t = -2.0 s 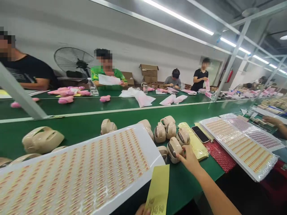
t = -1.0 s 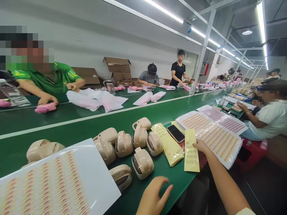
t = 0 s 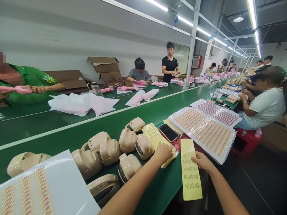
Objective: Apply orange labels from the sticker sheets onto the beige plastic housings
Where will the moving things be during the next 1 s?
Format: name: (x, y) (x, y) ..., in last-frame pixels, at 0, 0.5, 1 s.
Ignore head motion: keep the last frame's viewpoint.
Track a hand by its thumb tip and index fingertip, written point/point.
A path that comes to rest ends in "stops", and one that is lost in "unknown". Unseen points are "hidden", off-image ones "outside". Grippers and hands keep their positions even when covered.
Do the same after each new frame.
yellow label strip: (191, 169) (191, 168) (173, 160)
left hand: (174, 154)/(172, 151) (172, 160)/(173, 155) (160, 155)/(161, 151)
right hand: (189, 158)/(187, 157) (188, 157)/(187, 156) (171, 144)/(170, 148)

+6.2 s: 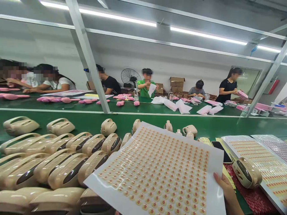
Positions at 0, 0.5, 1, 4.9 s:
large white sheet of orange labels: (159, 173) (169, 187) (208, 205) (179, 191)
beige plastic housing: hidden hidden (191, 142) (203, 142)
right hand: (213, 172)/(209, 169) (237, 202)/(230, 192) (275, 172)/(280, 174) (207, 138)/(209, 141)

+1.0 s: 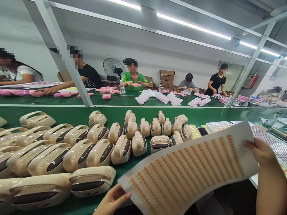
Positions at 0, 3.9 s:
large white sheet of orange labels: (188, 170) (168, 169)
beige plastic housing: (177, 126) (190, 128)
left hand: (132, 193)/(136, 185) (169, 188)/(176, 178)
right hand: (239, 140)/(242, 142) (193, 123)/(194, 126)

